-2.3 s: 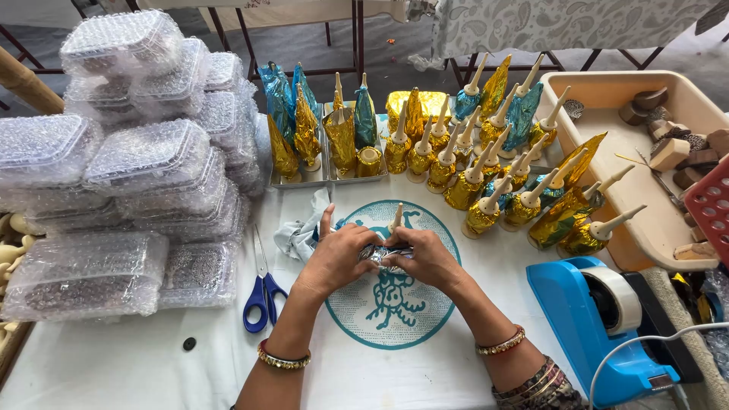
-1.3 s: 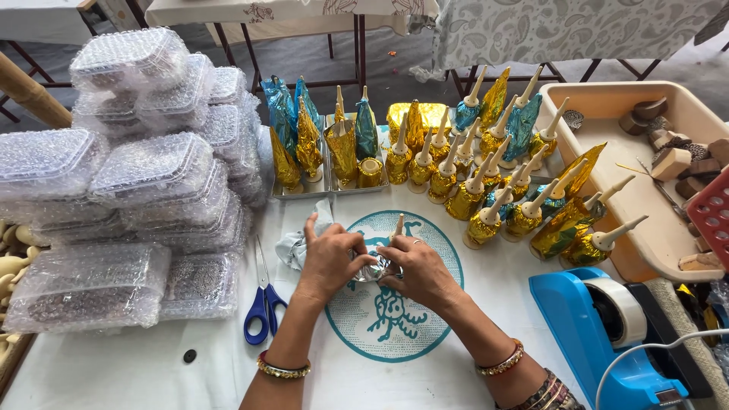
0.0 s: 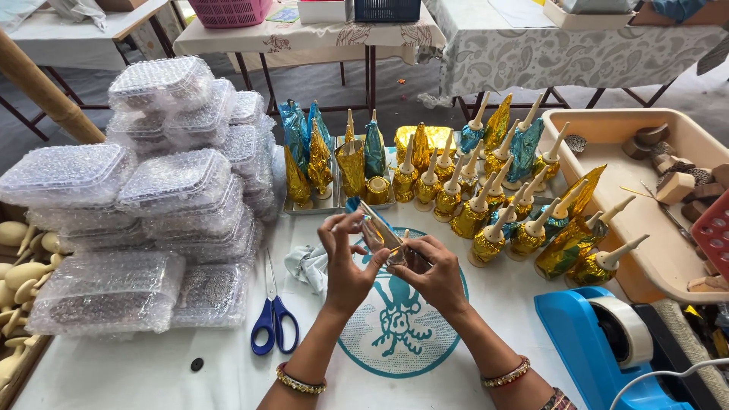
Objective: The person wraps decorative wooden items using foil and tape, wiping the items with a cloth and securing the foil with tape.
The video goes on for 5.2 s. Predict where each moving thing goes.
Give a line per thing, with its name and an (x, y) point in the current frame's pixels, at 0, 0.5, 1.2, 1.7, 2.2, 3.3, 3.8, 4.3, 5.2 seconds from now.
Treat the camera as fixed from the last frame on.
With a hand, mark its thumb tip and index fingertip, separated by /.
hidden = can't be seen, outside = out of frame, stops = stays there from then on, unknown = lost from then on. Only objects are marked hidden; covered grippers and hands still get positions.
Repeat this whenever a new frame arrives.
wooden vase body in silver foil: (380, 233) (374, 243) (378, 239) (401, 252) (392, 256) (399, 261) (397, 264) stops
left hand: (387, 249)/(367, 221) (364, 248)/(359, 236) (334, 225)/(328, 222) (400, 272)/(383, 263) (388, 256)/(379, 254) (407, 278)/(390, 249) (404, 278)/(398, 254) (405, 274)/(402, 263) (409, 289)/(405, 252)
right hand: (390, 270)/(402, 243) (386, 279)/(395, 247) (387, 275)/(390, 254) (388, 275)/(391, 261) (389, 279)/(392, 256) (403, 275)/(401, 247) (400, 279)/(395, 251) (402, 279)/(395, 251) (410, 284)/(402, 271)

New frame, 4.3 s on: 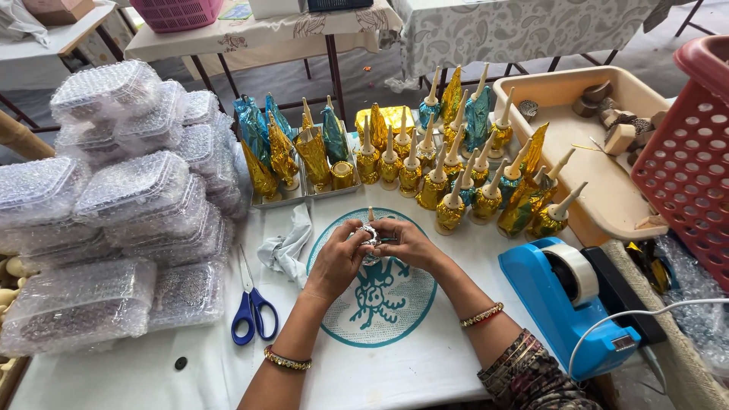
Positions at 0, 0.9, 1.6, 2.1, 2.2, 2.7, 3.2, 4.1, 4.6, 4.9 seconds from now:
wooden vase body in silver foil: (368, 240) (364, 242) (357, 234) (364, 241) (365, 238) (359, 228) (362, 230) (368, 230) (366, 228) (360, 223)
left hand: (372, 245)/(369, 236) (379, 260)/(373, 227) (373, 253)/(365, 235) (370, 262)/(371, 236) (370, 258)/(369, 225) (363, 244)/(356, 222) (353, 240)/(352, 222) (362, 243)/(361, 236) (362, 239)/(364, 240) (355, 234)/(359, 234)
right hand: (373, 253)/(364, 228) (379, 254)/(369, 243) (382, 251)/(374, 229) (379, 245)/(377, 235) (376, 246)/(375, 234) (371, 236)/(374, 227) (367, 241)/(371, 220) (365, 244)/(371, 220) (374, 239)/(372, 237) (375, 236)/(370, 231)

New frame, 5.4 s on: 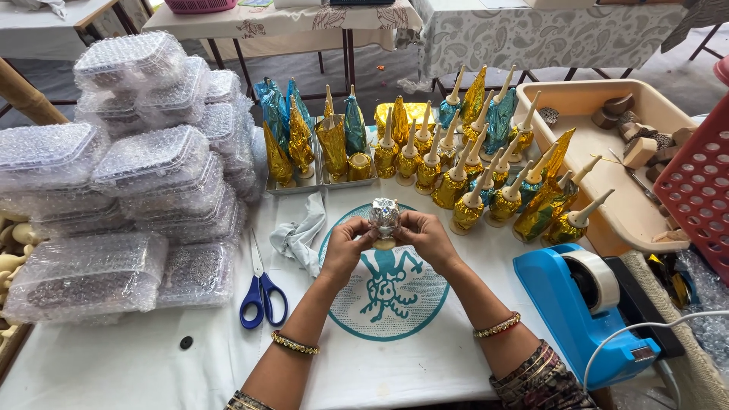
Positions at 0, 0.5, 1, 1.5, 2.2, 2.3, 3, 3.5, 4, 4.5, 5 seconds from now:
left hand: (377, 229)/(378, 233) (383, 235)/(382, 235) (373, 226)/(367, 225) (378, 230)/(380, 223) (392, 234)/(389, 226) (390, 233)/(389, 226) (387, 232)/(387, 227) (390, 232)/(390, 227) (389, 229)/(387, 223) (387, 225)/(385, 213) (396, 231)/(392, 217)
right hand: (394, 226)/(392, 230) (395, 226)/(400, 221) (389, 232)/(397, 207) (388, 230)/(397, 215) (395, 225)/(398, 215) (392, 229)/(390, 222) (392, 228)/(389, 225) (393, 227)/(394, 228) (398, 224)/(393, 223) (397, 227)/(391, 219) (534, 277)/(539, 270)

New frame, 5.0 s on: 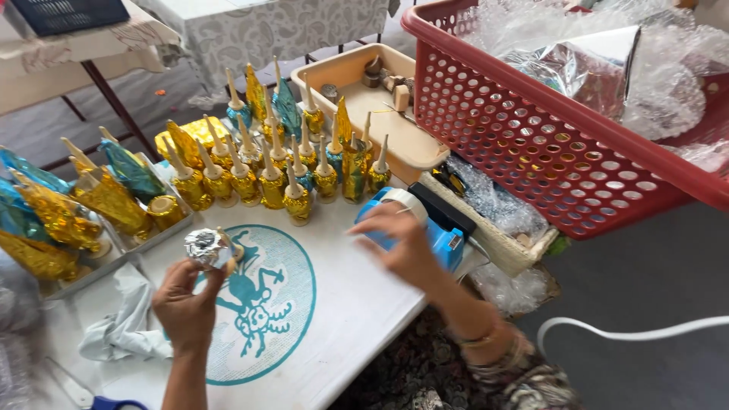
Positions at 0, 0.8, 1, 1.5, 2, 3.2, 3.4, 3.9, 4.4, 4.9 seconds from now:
wooden vase body in silver foil: (208, 248) (211, 254) (209, 253) (204, 255) (206, 246) (192, 260) (194, 263) (187, 267) (189, 265) (200, 266)
piece of clear tape: hidden (440, 221) (446, 230) (457, 244) hidden (211, 252) (215, 253) (206, 257) hidden hidden
left hand: (223, 267)/(212, 256) (219, 268)/(207, 263) (217, 267)/(206, 264) (214, 270)/(205, 263) (220, 267)/(213, 266) (210, 272)/(210, 261) (211, 274)/(209, 264) (211, 274)/(207, 263) (206, 270)/(201, 261) (203, 268)/(201, 267)
right hand: (354, 241)/(354, 233) (454, 224)/(446, 205) (457, 232)/(457, 215) (463, 243)/(464, 232) (474, 246)/(474, 227) (213, 261)/(216, 242) (215, 257)/(215, 243) (214, 257)/(212, 253) (212, 263)/(204, 255) (221, 264)/(214, 260)

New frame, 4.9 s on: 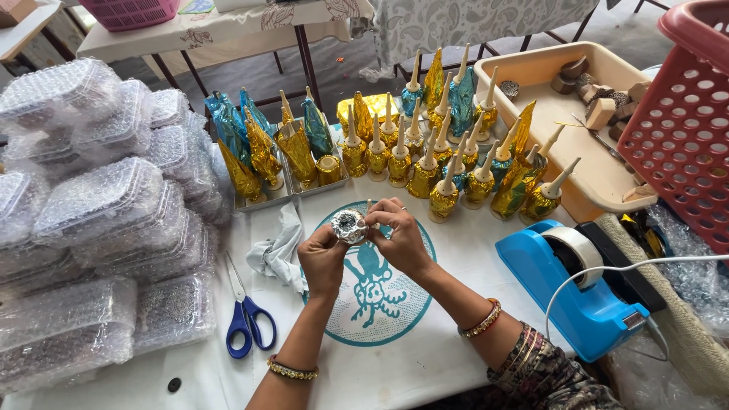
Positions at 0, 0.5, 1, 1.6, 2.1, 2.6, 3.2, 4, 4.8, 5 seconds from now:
wooden vase body in silver foil: (350, 228) (350, 231) (343, 224) (354, 236) (354, 239) (354, 236) (347, 239) (359, 230) (362, 181) (363, 184)
pointed wooden lid: (373, 216) (373, 216) (373, 216) (370, 211) (351, 218) (350, 219) (341, 227) (355, 208) (359, 158) (360, 159)
left hand: (351, 231)/(350, 229) (360, 240)/(349, 234) (350, 239)/(344, 230) (353, 253)/(347, 245) (369, 255)/(329, 196) (365, 245)/(357, 224) (357, 233)/(353, 224) (326, 232)/(327, 208) (329, 223)/(331, 211) (329, 223)/(332, 211)
right hand: (366, 232)/(362, 227) (359, 241)/(361, 234) (381, 213)/(380, 192) (361, 217)/(359, 208) (345, 230)/(338, 221) (341, 226)/(340, 220) (333, 236)/(339, 227) (350, 246)/(349, 215) (349, 191)/(358, 167) (352, 195)/(361, 167)

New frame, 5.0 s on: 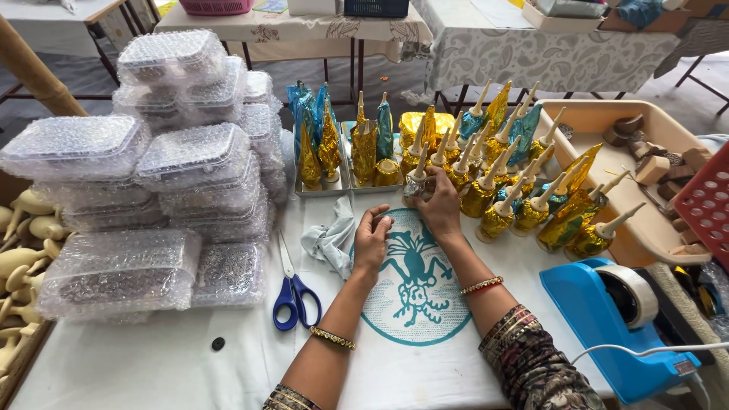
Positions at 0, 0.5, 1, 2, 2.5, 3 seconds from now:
left hand: (388, 217)/(389, 207) (387, 216)/(388, 222) (414, 252)/(411, 236) (419, 263)/(422, 242) (415, 265)/(419, 243) (402, 288)/(405, 276)
right hand: (411, 195)/(426, 172) (481, 232)/(483, 238) (454, 321)/(436, 293) (488, 349)/(482, 334) outside (503, 357)/(500, 334)

